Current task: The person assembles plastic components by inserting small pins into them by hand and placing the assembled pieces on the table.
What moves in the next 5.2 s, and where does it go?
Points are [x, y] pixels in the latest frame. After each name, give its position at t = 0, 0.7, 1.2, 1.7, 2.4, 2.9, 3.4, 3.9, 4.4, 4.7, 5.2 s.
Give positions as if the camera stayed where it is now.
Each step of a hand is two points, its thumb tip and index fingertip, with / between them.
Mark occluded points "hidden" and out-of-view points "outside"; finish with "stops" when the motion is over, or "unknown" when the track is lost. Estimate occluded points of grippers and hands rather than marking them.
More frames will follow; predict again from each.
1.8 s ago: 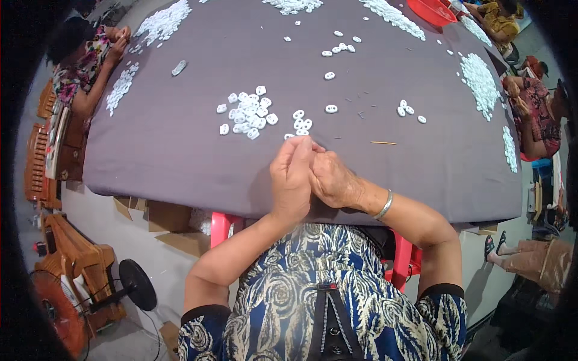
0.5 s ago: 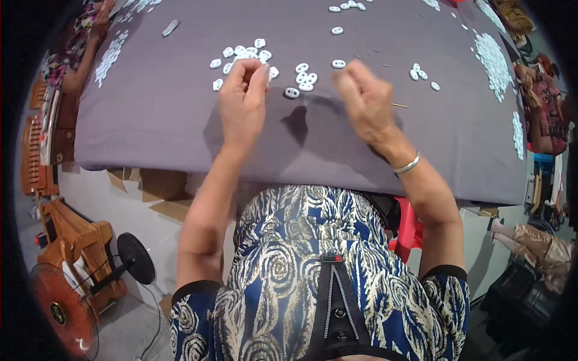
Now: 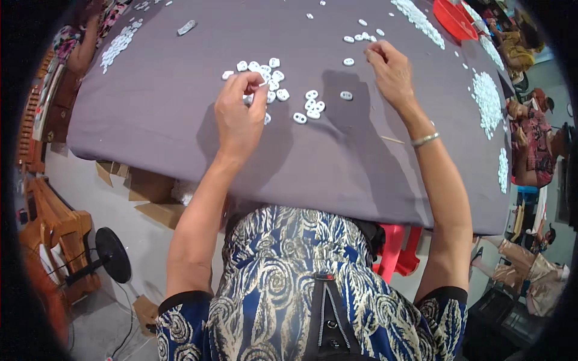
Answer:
handful of white oval plastic pieces: hidden hidden hidden hidden [321, 78] [348, 104] stops
white oval two-hole plastic piece: hidden hidden hidden hidden hidden hidden hidden hidden hidden [332, 122] [326, 105]
left hand: [263, 88]/[260, 81] [273, 101]/[271, 93] [273, 105]/[271, 92] [274, 106]/[273, 97] [277, 91]/[276, 85] [307, 122]/[302, 99] [332, 107]/[337, 88] [341, 128]/[343, 101] [312, 128]/[312, 103] [333, 126]/[329, 106] [322, 107]/[324, 98]
right hand: [370, 51]/[369, 50] [319, 7]/[330, 0] outside outside [323, 80]/[326, 74] [390, 72]/[378, 80] [396, 97]/[384, 94] [359, 119]/[355, 116] [320, 124]/[321, 119] [349, 113]/[348, 114] [352, 105]/[348, 106]

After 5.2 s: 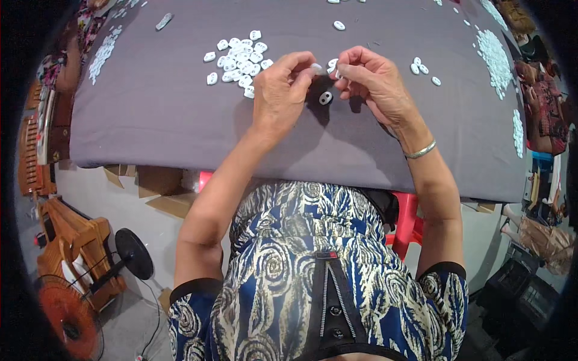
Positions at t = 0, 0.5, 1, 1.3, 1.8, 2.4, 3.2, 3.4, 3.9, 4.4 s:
white oval two-hole plastic piece: [317, 69] [330, 84] [319, 80] [320, 84] [322, 86] [318, 87] [325, 90] stops
small metal pin: hidden hidden hidden hidden hidden hidden hidden [338, 69] [326, 84] [325, 87]
left hand: [313, 72]/[314, 63] [327, 88]/[327, 78] [317, 84]/[316, 70] [319, 86]/[321, 77] [319, 88]/[321, 81] [313, 89]/[316, 79] [321, 89]/[323, 82] [324, 90]/[326, 82] [326, 93]/[315, 74] [325, 93]/[313, 73]
right hand: [344, 65]/[340, 66] [336, 75]/[332, 76] [330, 86]/[329, 87] [332, 82]/[330, 82] [331, 87]/[328, 87] [329, 87]/[325, 88] [381, 55]/[380, 51] [350, 66]/[343, 66] [332, 77]/[327, 82] [328, 80]/[326, 84]

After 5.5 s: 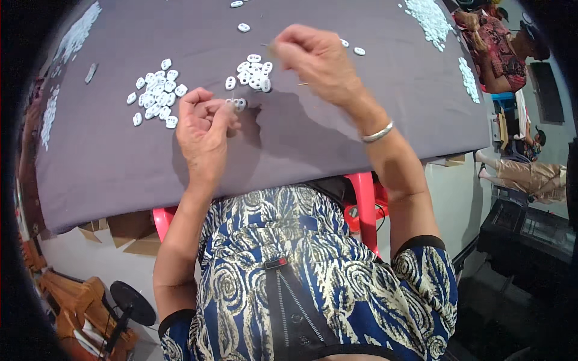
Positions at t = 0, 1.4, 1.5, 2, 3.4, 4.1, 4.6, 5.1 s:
white oval two-hole plastic piece: [359, 51] [340, 62] [340, 64] [247, 67] [227, 83] [223, 91] [222, 93] [236, 96]
right hand: [280, 46]/[277, 52] [346, 61]/[346, 56] [346, 64]/[345, 57] [254, 60]/[256, 68] [232, 73]/[235, 81] [231, 83]/[232, 89] [230, 87]/[232, 87] [240, 112]/[240, 89]

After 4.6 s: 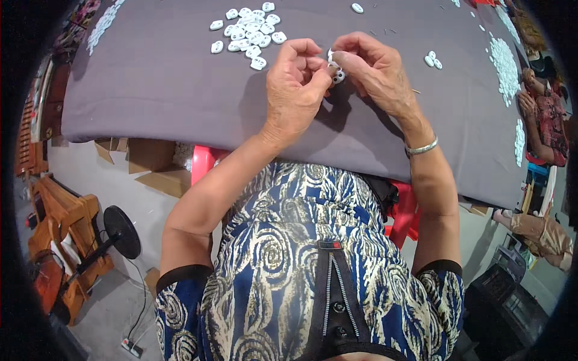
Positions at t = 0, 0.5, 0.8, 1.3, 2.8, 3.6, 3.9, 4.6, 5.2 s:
white oval two-hole plastic piece: [331, 57] [341, 66] [340, 70] [337, 93] [327, 63] hidden hidden hidden hidden
left hand: [331, 68]/[317, 51] [333, 71]/[327, 52] [329, 71]/[328, 57] [330, 65]/[347, 52] [332, 64]/[326, 60] [286, 35]/[281, 27] [310, 53]/[307, 47] [316, 64]/[314, 58] [326, 74]/[323, 67]
right hand: [338, 55]/[336, 56] [334, 83]/[342, 62] [331, 85]/[343, 67] [316, 104]/[331, 87] [321, 75]/[332, 64] [368, 66]/[369, 62] [359, 71]/[360, 68] [415, 29]/[410, 27] [417, 32]/[414, 33]

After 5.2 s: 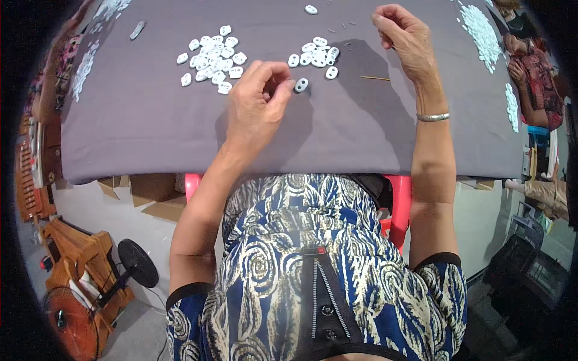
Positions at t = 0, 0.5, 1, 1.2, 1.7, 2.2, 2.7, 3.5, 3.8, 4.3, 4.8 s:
white oval two-hole plastic piece: hidden hidden [329, 65] [330, 67] [304, 80] [294, 72] [292, 73] [291, 69] [297, 76] [301, 81] [298, 84]
small metal pin: hidden hidden hidden hidden hidden hidden hidden hidden [300, 62] [297, 73] [294, 76]
left hand: [290, 82]/[286, 76] [291, 86]/[287, 79] [292, 85]/[287, 79] [290, 85]/[287, 77] [294, 86]/[302, 73] [288, 74]/[288, 66] [285, 74]/[288, 67] [285, 72]/[288, 64] [293, 77]/[292, 64] [300, 82]/[288, 54] [299, 84]/[284, 55]
right hand: [375, 18]/[372, 19] [338, 52]/[335, 48] [335, 62]/[336, 56] [336, 62]/[337, 60] [304, 68]/[305, 73] [300, 71]/[298, 74] [296, 73]/[294, 75] [298, 72]/[297, 74] [307, 60]/[303, 63] [300, 66]/[299, 72] [298, 71]/[299, 77]

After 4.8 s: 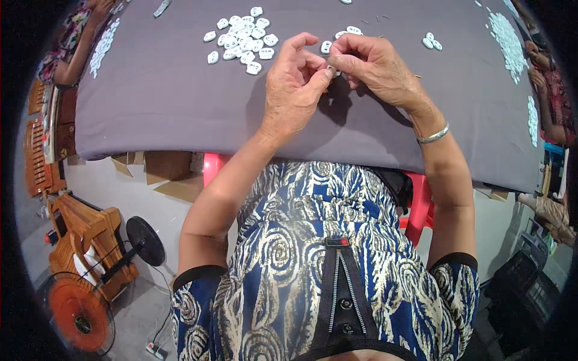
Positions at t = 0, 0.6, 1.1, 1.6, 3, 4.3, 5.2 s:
white oval two-hole plastic piece: [331, 70] [332, 71] [332, 71] [336, 70] [322, 57] [338, 72] [336, 70]
small metal pin: [329, 62] [331, 63] [332, 64] [336, 63] hidden [340, 65] hidden
white oval two-hole plastic piece: [365, 68] [365, 68] [365, 68] [361, 68] [344, 80] [339, 57] [335, 62]
left hand: [333, 71]/[319, 40] [332, 71]/[315, 43] [331, 71]/[311, 45] [333, 69]/[315, 44] [320, 59]/[302, 36] [335, 74]/[323, 43] [333, 71]/[321, 43]
right hand: [333, 58]/[333, 64] [332, 61]/[340, 66] [393, 29]/[393, 32] [366, 69]/[372, 62] [349, 81]/[349, 72] [344, 50]/[336, 52] [340, 58]/[335, 56]

